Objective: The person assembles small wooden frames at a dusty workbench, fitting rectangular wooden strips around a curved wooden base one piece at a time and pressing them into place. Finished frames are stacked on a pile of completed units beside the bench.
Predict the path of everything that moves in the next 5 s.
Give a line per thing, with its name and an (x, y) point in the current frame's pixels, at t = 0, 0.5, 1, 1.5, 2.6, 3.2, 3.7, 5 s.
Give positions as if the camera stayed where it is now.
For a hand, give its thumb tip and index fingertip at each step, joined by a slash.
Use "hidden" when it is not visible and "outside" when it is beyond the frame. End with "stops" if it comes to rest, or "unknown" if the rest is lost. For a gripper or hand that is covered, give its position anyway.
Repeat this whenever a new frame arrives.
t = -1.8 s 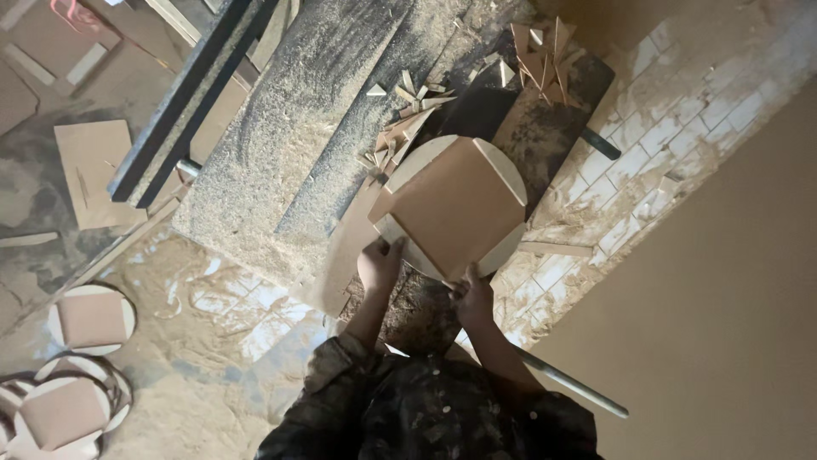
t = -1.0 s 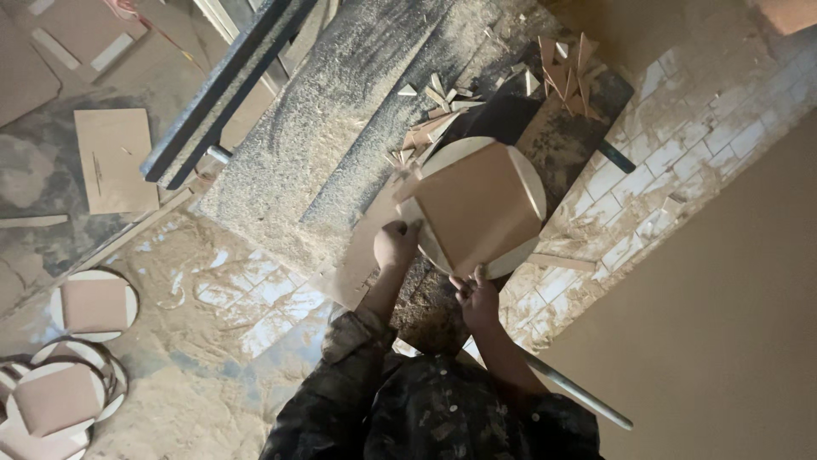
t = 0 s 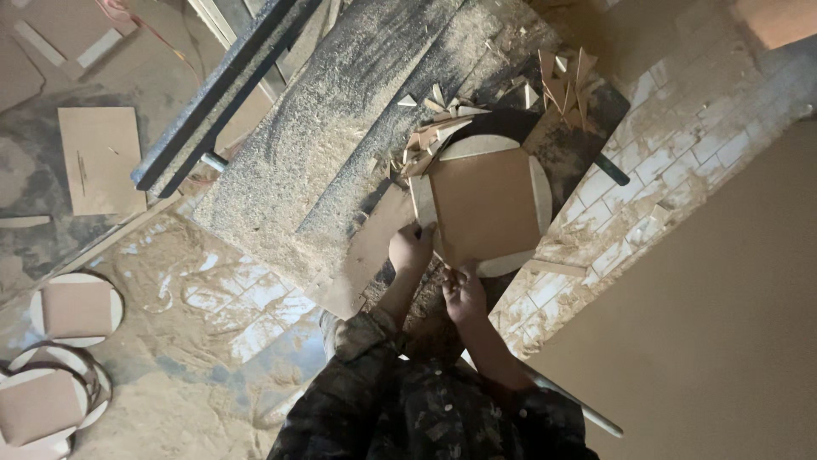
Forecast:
round brown board with pale rim strips: (483, 206) (495, 187) (475, 213) (476, 217) (468, 223) (474, 216) (471, 220) (467, 229)
left hand: (435, 222)/(425, 236) (447, 202)/(437, 215) (423, 220)/(413, 233) (421, 228)/(416, 241) (421, 248)/(414, 266) (420, 227)/(413, 242) (421, 247)/(417, 260) (411, 256)/(408, 269)
right hand: (469, 250)/(463, 262) (490, 235)/(471, 237) (496, 260)/(479, 260) (489, 263)/(471, 261) (471, 274)/(457, 270) (466, 263)/(447, 260) (460, 264)/(442, 261) (450, 277)/(433, 273)

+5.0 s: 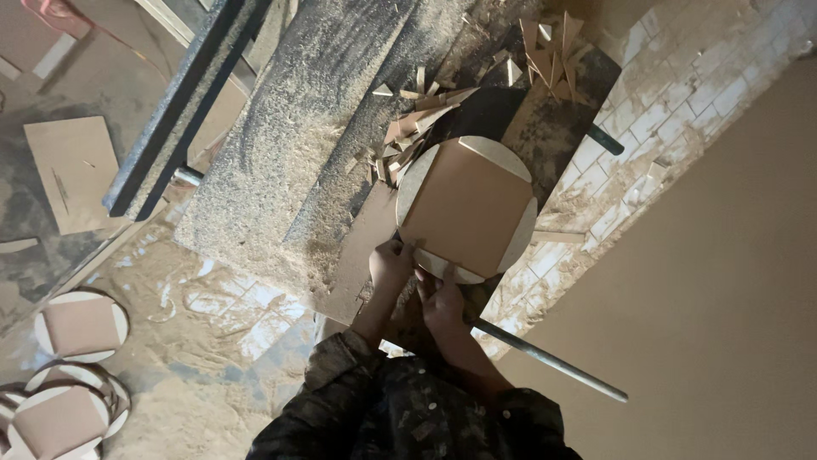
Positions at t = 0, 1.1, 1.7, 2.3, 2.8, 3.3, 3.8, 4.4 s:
round brown board with pale rim strips: (466, 210) (460, 217) (458, 214) (459, 212) (456, 216) (452, 216) (453, 214) (445, 220)
left hand: (412, 243)/(410, 256) (410, 247)/(402, 265) (403, 246)/(398, 258) (399, 235)/(395, 249) (400, 238)/(395, 251) (394, 231)/(388, 243) (391, 228)/(387, 240) (405, 248)/(405, 259)
right hand: (453, 260)/(435, 257) (442, 270)/(423, 268) (441, 267)/(423, 265) (434, 259)/(415, 258) (430, 267)/(415, 266) (423, 265)/(404, 263) (419, 260)/(400, 257) (445, 275)/(431, 270)

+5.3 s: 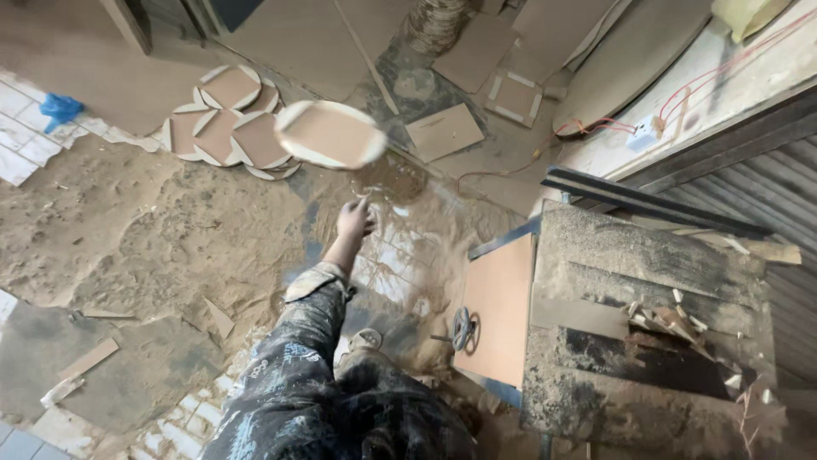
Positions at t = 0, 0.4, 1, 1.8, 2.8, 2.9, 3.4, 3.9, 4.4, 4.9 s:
round brown board with pale rim strips: (331, 134) (276, 138) stops
square brown board with four pale strips: hidden hidden hidden hidden (609, 395) (616, 396) (652, 384) (635, 383) (637, 385) (644, 386)
left hand: (369, 190)/(371, 192) (355, 358)/(350, 356) outside outside/(454, 459) (559, 382)/(547, 385) (568, 378)/(554, 381) (586, 361)/(569, 363) (566, 358)/(550, 362) (574, 356)/(558, 360) (585, 356)/(566, 358)
right hand: (480, 388)/(465, 390) outside outside unknown

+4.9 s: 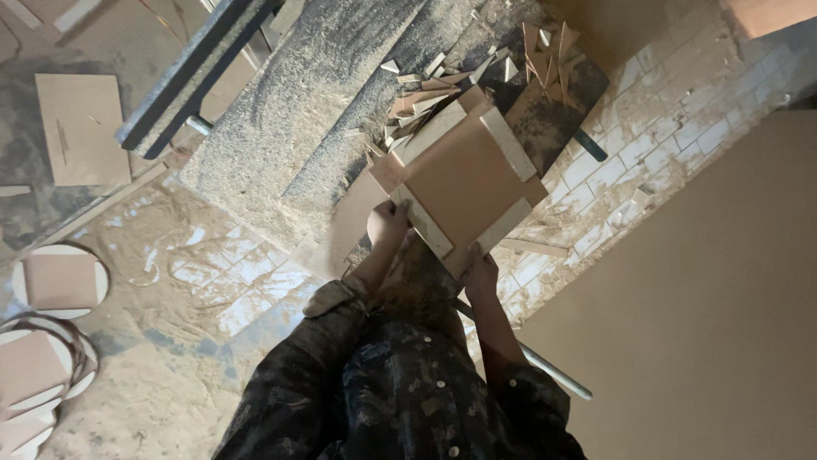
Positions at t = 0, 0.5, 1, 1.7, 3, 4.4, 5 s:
square brown board with four pale strips: (460, 183) (490, 149) (457, 190) (454, 193) (465, 173) (469, 177) (460, 190)
left hand: (410, 198)/(404, 214) (433, 159)/(424, 177) (399, 208)/(394, 223) (398, 200)/(392, 216) (416, 184)/(407, 197) (414, 195)/(404, 207) (400, 206)/(389, 215)
right hand: (476, 237)/(468, 239) (497, 207)/(488, 205) (467, 249)/(460, 246) (462, 245)/(454, 247) (452, 227)/(443, 224) (456, 220)/(445, 218) (442, 236)/(427, 233)

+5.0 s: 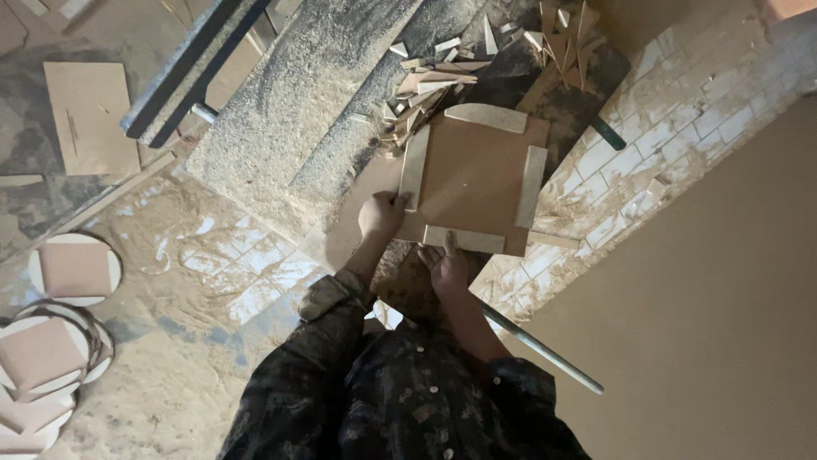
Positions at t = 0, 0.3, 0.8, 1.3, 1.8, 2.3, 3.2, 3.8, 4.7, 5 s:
square brown board with four pale strips: (472, 179) (469, 183) (471, 181) (469, 184) (462, 187) (464, 182) (471, 172) (488, 154) (469, 179) (468, 179)
left hand: (409, 195)/(398, 205) (407, 187)/(396, 194) (399, 186)/(391, 194) (390, 181)/(383, 187) (416, 215)/(404, 226) (410, 201)/(405, 206) (429, 198)/(415, 209) (441, 175)/(427, 184) (418, 197)/(406, 206) (417, 197)/(405, 207)
right hand: (452, 226)/(437, 223) (478, 232)/(464, 230) (468, 229)/(452, 227) (461, 230)/(442, 227) (445, 227)/(418, 229) (465, 251)/(447, 247) (494, 225)/(481, 216) (502, 208)/(490, 198) (477, 230)/(470, 224) (476, 231)/(469, 225)

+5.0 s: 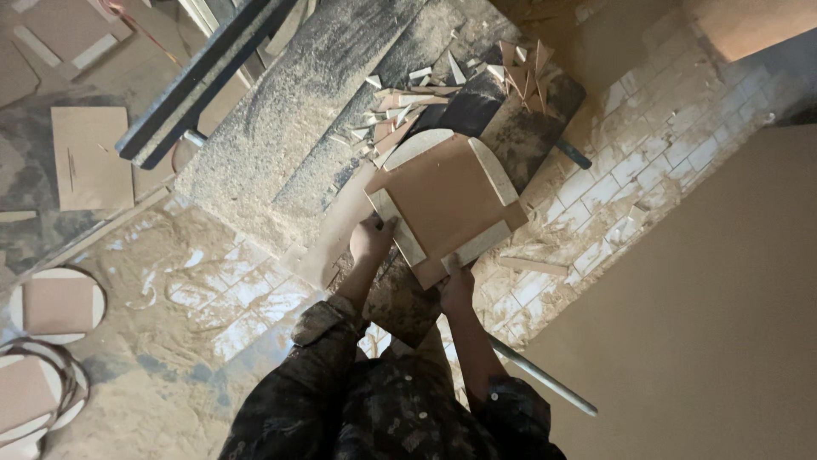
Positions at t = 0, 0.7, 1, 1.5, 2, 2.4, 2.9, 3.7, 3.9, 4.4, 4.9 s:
square brown board with four pale strips: (446, 199) (447, 198) (444, 201) (446, 199) (443, 199) (444, 197) (462, 177) (442, 204) (443, 199) (450, 190) (441, 202)
left hand: (398, 217)/(386, 228) (396, 216)/(387, 229) (394, 218)/(387, 229) (392, 210)/(384, 223) (393, 212)/(382, 220) (399, 226)/(387, 237) (414, 200)/(402, 209) (387, 214)/(375, 222) (387, 210)/(375, 217) (393, 201)/(379, 217) (380, 213)/(365, 226)
right hand: (456, 249)/(450, 245) (456, 249)/(448, 247) (452, 251)/(447, 250) (446, 250)/(446, 248) (437, 245)/(435, 244) (434, 244)/(427, 244) (444, 221)/(436, 223) (452, 252)/(446, 250) (456, 248)/(450, 247) (457, 234)/(453, 235) (443, 250)/(438, 247)

